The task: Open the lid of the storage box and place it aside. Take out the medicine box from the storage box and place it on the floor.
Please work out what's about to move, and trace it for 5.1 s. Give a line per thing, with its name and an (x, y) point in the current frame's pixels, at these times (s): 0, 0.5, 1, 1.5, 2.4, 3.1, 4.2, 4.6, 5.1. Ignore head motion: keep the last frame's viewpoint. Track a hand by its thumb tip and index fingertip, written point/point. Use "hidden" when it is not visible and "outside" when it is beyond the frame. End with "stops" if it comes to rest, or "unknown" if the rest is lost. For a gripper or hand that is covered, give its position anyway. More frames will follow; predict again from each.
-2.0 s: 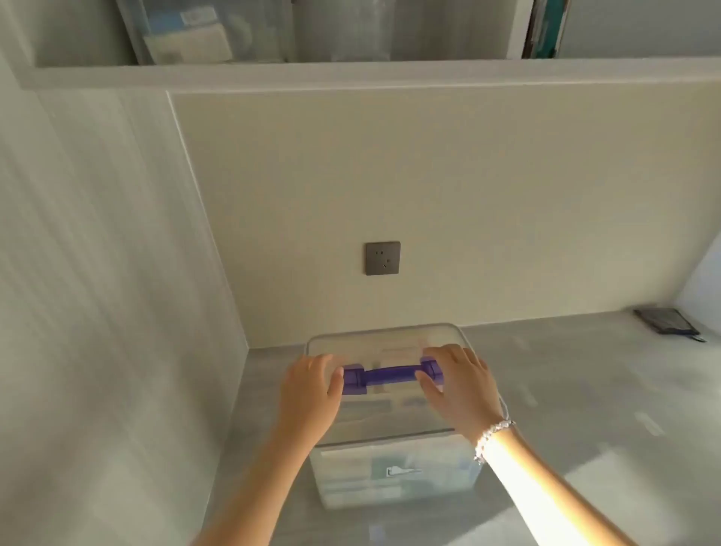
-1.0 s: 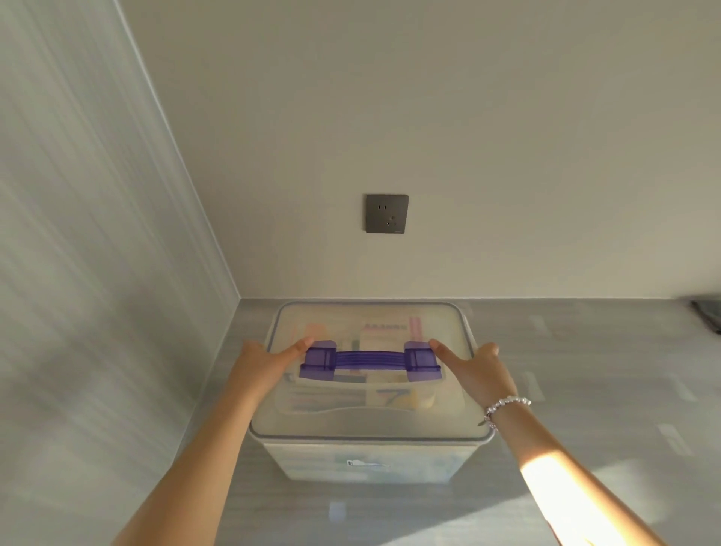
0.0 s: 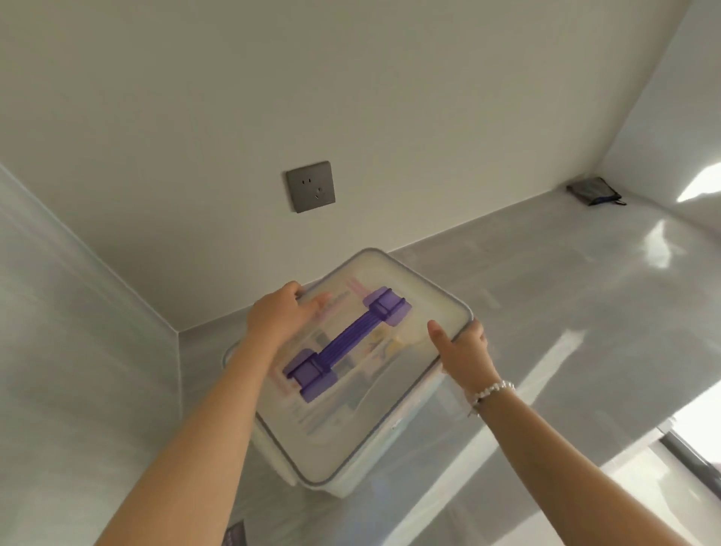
clear lid with purple handle: (349, 351) (331, 349) (331, 348) (328, 346) (511, 275) (512, 307) (505, 308) stops
translucent plastic storage box: (351, 400) (329, 396) (324, 384) (324, 384) (324, 384) (324, 384) (324, 384) (324, 384) (335, 374)
left hand: (331, 292)/(303, 297) (292, 310)/(262, 337) (290, 303)/(270, 324) (269, 316)/(264, 348) (466, 265)/(431, 269) (492, 320)/(463, 327) (476, 285)/(475, 275) (382, 331)/(370, 320) (333, 399)/(281, 385)
right hand: (427, 322)/(465, 317) (377, 276)/(395, 285) (387, 277)/(411, 303) (392, 315)/(415, 325) (559, 265)/(563, 248) (549, 297)/(552, 287) (502, 280)/(493, 274) (418, 291)/(413, 264) (374, 286)/(380, 257)

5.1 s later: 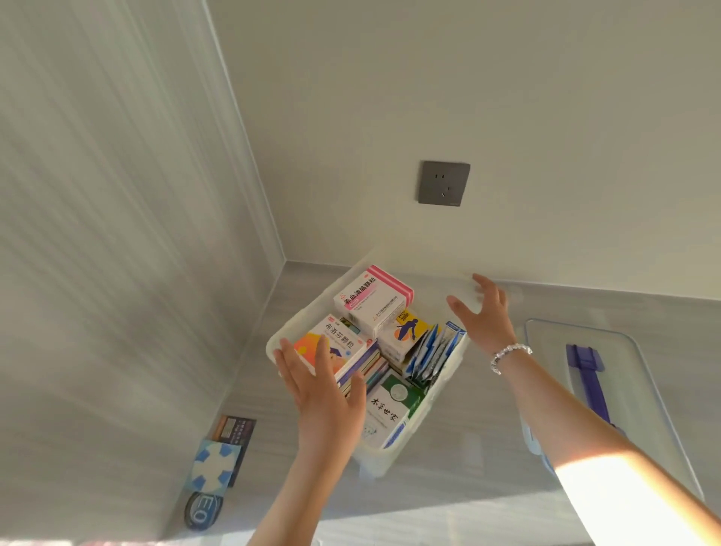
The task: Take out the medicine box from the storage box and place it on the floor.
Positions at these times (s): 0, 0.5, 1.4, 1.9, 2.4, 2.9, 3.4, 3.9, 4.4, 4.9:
translucent plastic storage box: (374, 355) (369, 336) (351, 338) (347, 334) stops
bunch of blue and white medicine sachets: (430, 352) (430, 352) (430, 352) (430, 352) (373, 380) (370, 354) (363, 351) (374, 345) (423, 343) (530, 457)
left hand: (356, 369)/(323, 333) (321, 315)/(297, 271) (303, 320)/(283, 287) (363, 345)/(362, 339) (356, 371)/(362, 358) (363, 366)/(364, 331) (361, 350)/(360, 336) (371, 330)/(370, 313) (418, 349)/(417, 299) (535, 451)/(515, 423)
right hand: (448, 297)/(471, 274) (431, 321)/(481, 312) (418, 343)/(457, 331) (376, 348)/(380, 336) (376, 366)/(374, 358) (378, 337)/(377, 336) (371, 335)/(368, 332) (382, 323)/(384, 320) (450, 304)/(446, 308) (545, 441)/(568, 416)

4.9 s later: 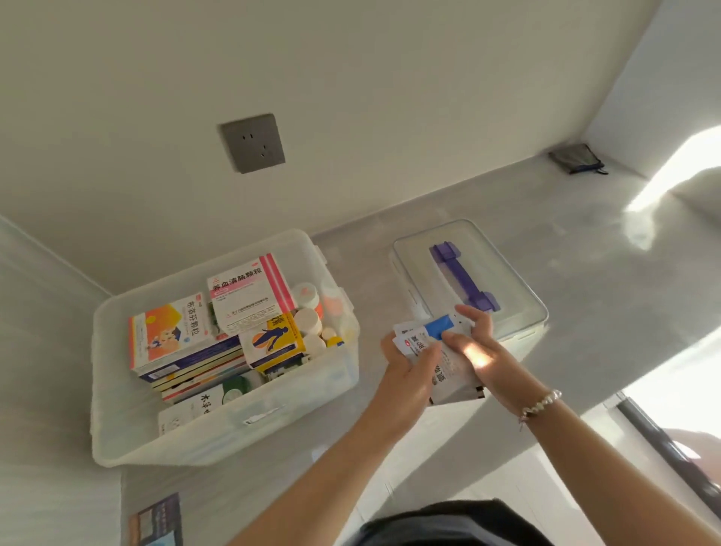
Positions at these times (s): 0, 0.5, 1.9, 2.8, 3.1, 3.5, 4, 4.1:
bunch of blue and white medicine sachets: (439, 356) (403, 355) stops
white medicine box with pink stripes: (250, 293) (250, 293) (250, 293) (250, 296) (317, 312) (435, 304) (394, 282) (386, 284)
left hand: (439, 350)/(417, 336) (399, 348)/(395, 350) (290, 299)/(299, 291) (221, 313)/(210, 310) (289, 333)/(265, 309) (418, 321)/(412, 298) (382, 294)/(375, 285) (375, 297)/(370, 287)
right hand: (443, 337)/(450, 307) (413, 352)/(416, 344) (326, 299)/(315, 282) (275, 287)/(294, 302) (353, 306)/(348, 290) (468, 298)/(465, 297) (414, 280)/(415, 277) (404, 284)/(405, 278)

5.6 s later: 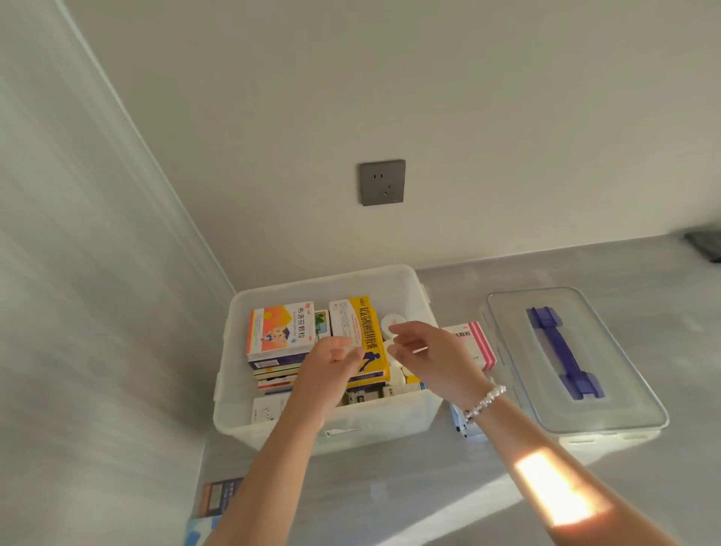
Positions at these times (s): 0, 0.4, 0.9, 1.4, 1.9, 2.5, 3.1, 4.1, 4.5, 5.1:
yellow and white medicine box with blue figure: (358, 335) (354, 328) (356, 317) (360, 377) (340, 498) (340, 514) (340, 514) (340, 514) (340, 514) hidden
yellow medicine box with white band: hidden hidden (347, 346) (347, 346) (347, 346) (347, 346) (355, 351) (356, 323) (348, 454) (359, 499)
left hand: (364, 345)/(351, 337) (355, 351)/(349, 344) (348, 342)/(338, 334) (318, 384)/(316, 355) (317, 511)/(305, 506) (313, 477)/(316, 476) (349, 359)/(345, 378) (321, 345)/(321, 323) (284, 442)/(288, 427) (324, 495)/(323, 483)
right hand: (388, 343)/(386, 324) (364, 352)/(367, 354) (367, 332)/(377, 328) (394, 348)/(387, 336) (378, 494)/(389, 481) (374, 469)/(383, 459) (364, 352)/(374, 337) (359, 355)/(383, 333) (380, 454)/(381, 419) (382, 491)/(393, 476)

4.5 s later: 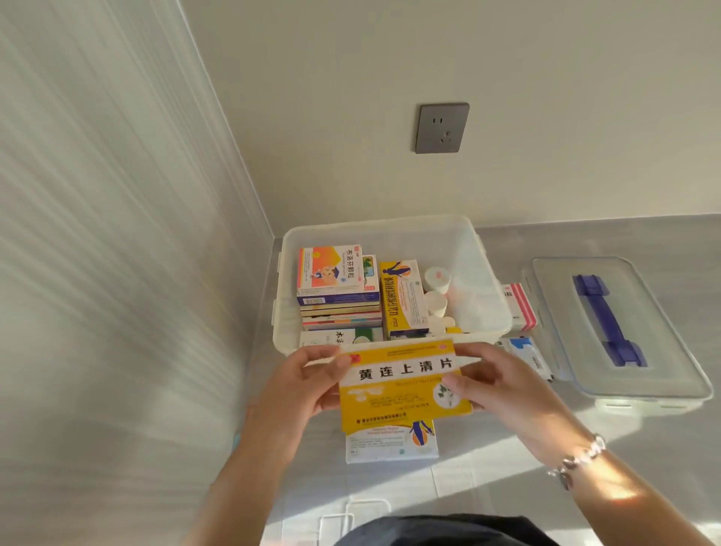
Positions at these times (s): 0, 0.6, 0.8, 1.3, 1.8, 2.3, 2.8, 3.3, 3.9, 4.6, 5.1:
yellow medicine box with white band: (403, 384) (394, 434) (394, 434) (394, 437) (394, 437) (394, 437) (394, 437) (394, 437) hidden hidden hidden
yellow and white medicine box with blue figure: (403, 297) (403, 297) (403, 297) (403, 297) (405, 284) (405, 282) (420, 263) (400, 391) (395, 433) stops
left hand: (349, 363)/(347, 354) (366, 425)/(366, 414) (365, 415)/(358, 409) (404, 318)/(419, 314) (404, 305)/(401, 319) (397, 295)/(401, 294) (382, 280)/(390, 262) (346, 385)/(342, 372) (359, 427)/(356, 411) (363, 390)/(382, 388) (402, 282)/(416, 282)
right hand: (441, 383)/(441, 354) (419, 428)/(428, 417) (421, 421)/(432, 410) (442, 330)/(440, 315) (407, 299)/(422, 288) (414, 298)/(417, 296) (432, 287)/(451, 262) (443, 394)/(447, 380) (428, 435)/(436, 430) (437, 398)/(435, 386) (431, 299)/(429, 288)

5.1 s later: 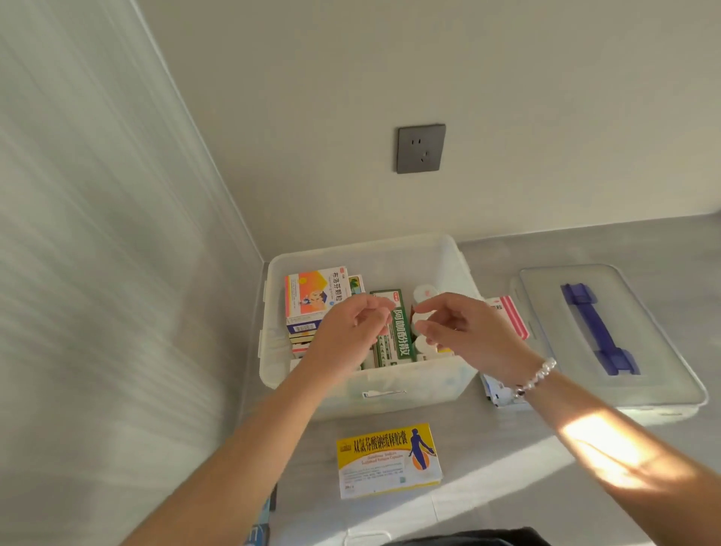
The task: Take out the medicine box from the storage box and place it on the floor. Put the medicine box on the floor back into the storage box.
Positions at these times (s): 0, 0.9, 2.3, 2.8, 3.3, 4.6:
long green and white medicine box: (393, 328) (389, 328) (458, 261) (623, 410) (626, 466) (611, 462)
left hand: (386, 307)/(400, 306) (364, 280)/(369, 267) (408, 233)/(400, 239) (520, 382)/(520, 396) (554, 452)/(556, 460) (484, 445)/(475, 435)
right hand: (415, 323)/(413, 311) (382, 301)/(388, 309) (471, 244)/(453, 230) (611, 387)/(593, 378) (641, 450)/(653, 464) (551, 443)/(546, 423)

